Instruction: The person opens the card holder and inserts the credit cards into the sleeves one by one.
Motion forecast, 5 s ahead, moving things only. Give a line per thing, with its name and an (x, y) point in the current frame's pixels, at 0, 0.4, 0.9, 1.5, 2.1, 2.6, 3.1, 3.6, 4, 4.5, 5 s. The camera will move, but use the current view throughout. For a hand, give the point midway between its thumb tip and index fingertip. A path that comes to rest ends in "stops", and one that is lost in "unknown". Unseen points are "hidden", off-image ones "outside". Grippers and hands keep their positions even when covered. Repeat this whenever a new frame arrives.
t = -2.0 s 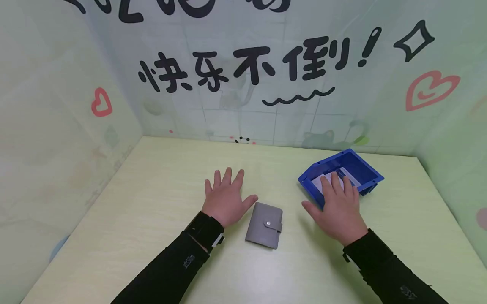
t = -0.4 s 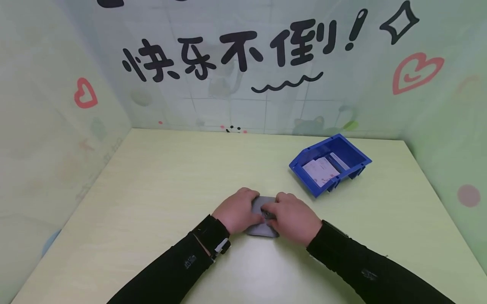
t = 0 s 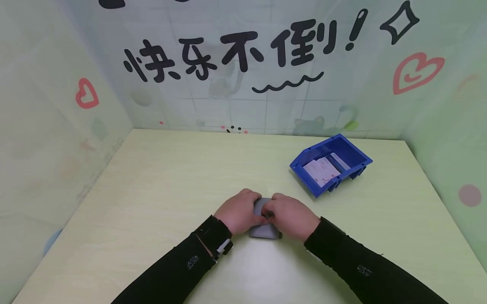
gray card holder: (265, 219) (265, 218) (265, 219) (273, 221) (270, 218) (264, 215) (260, 211) (261, 210) (262, 210) (265, 210) (266, 211)
left hand: (261, 206) (260, 207) (260, 207) (277, 223) (271, 212) (255, 199) (235, 190) (241, 201) (248, 207) (262, 207) (265, 209)
right hand: (264, 217) (266, 216) (275, 213) (281, 213) (283, 213) stops

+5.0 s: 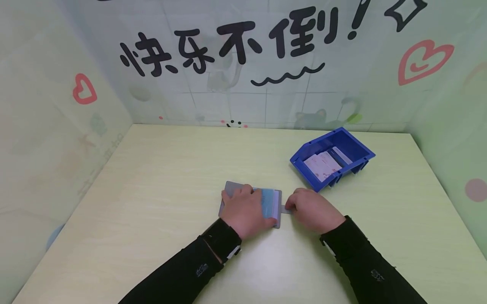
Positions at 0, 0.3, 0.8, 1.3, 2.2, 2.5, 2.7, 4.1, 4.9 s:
left hand: (264, 205) (263, 204) (261, 200) (259, 193) (249, 187) (245, 185) (240, 185) (245, 196) (246, 199)
right hand: (285, 208) (285, 208) (284, 208) (285, 207) (269, 213) (269, 213) (269, 213) (282, 191) (315, 166)

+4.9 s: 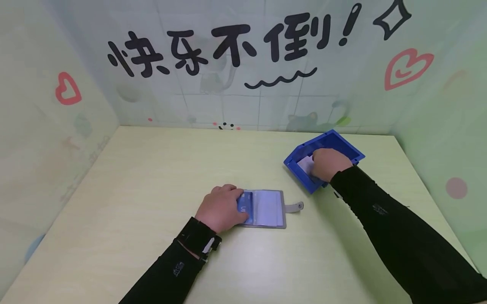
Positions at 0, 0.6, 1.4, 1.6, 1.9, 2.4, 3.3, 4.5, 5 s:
pale pink patterned card: (307, 164) (305, 164) (306, 163) (306, 163) (306, 163) (310, 161) (281, 184) (255, 194) (249, 198)
right hand: (308, 168) (308, 168) (309, 167) (308, 165) (309, 164) (310, 159) (282, 175) (267, 190) (265, 208)

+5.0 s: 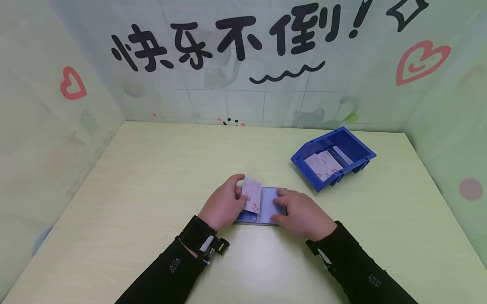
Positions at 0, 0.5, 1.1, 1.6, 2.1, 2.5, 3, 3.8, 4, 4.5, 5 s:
pale pink patterned card: (252, 195) (250, 199) (252, 204) (256, 203) (261, 204) (264, 205) (266, 205) stops
left hand: (243, 185) (242, 188) (244, 191) (247, 193) (251, 196) (253, 197) stops
right hand: (268, 206) (269, 206) (270, 206) (272, 202) (273, 201) (274, 200) (274, 201) (273, 195) (273, 194) stops

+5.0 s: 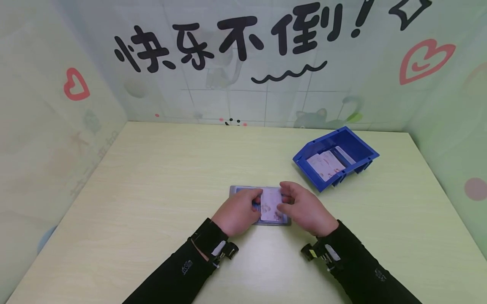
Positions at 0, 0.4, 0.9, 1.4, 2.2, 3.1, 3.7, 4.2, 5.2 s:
pale pink patterned card: (271, 205) (270, 205) (269, 203) (267, 202) (260, 199) (255, 203) stops
pale pink patterned card: (327, 165) (327, 165) (327, 165) (327, 165) (327, 165) (327, 165) (327, 165) (327, 165) (315, 161)
left hand: (257, 199) (257, 199) (258, 197) (245, 190) (250, 187) (245, 186) (244, 196) (246, 199) (247, 199)
right hand: (275, 192) (275, 192) (271, 194) (268, 197) (255, 202) (253, 211) (259, 204) (292, 169) (319, 170)

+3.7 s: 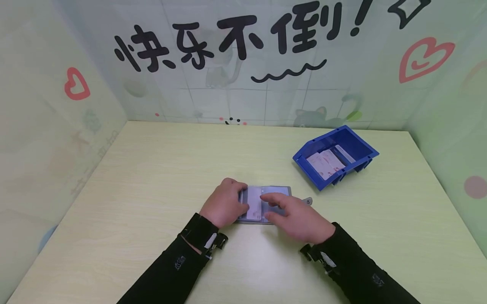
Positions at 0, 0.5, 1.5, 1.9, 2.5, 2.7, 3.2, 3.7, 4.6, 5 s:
pale pink patterned card: (326, 163) (326, 163) (315, 160) (315, 159) (315, 159) (315, 159) (320, 162) (321, 157) (271, 198) (270, 200)
right hand: (259, 203) (292, 168) (319, 169) (319, 168) (319, 158) (318, 156) (319, 156) (320, 149) (271, 188) (270, 191)

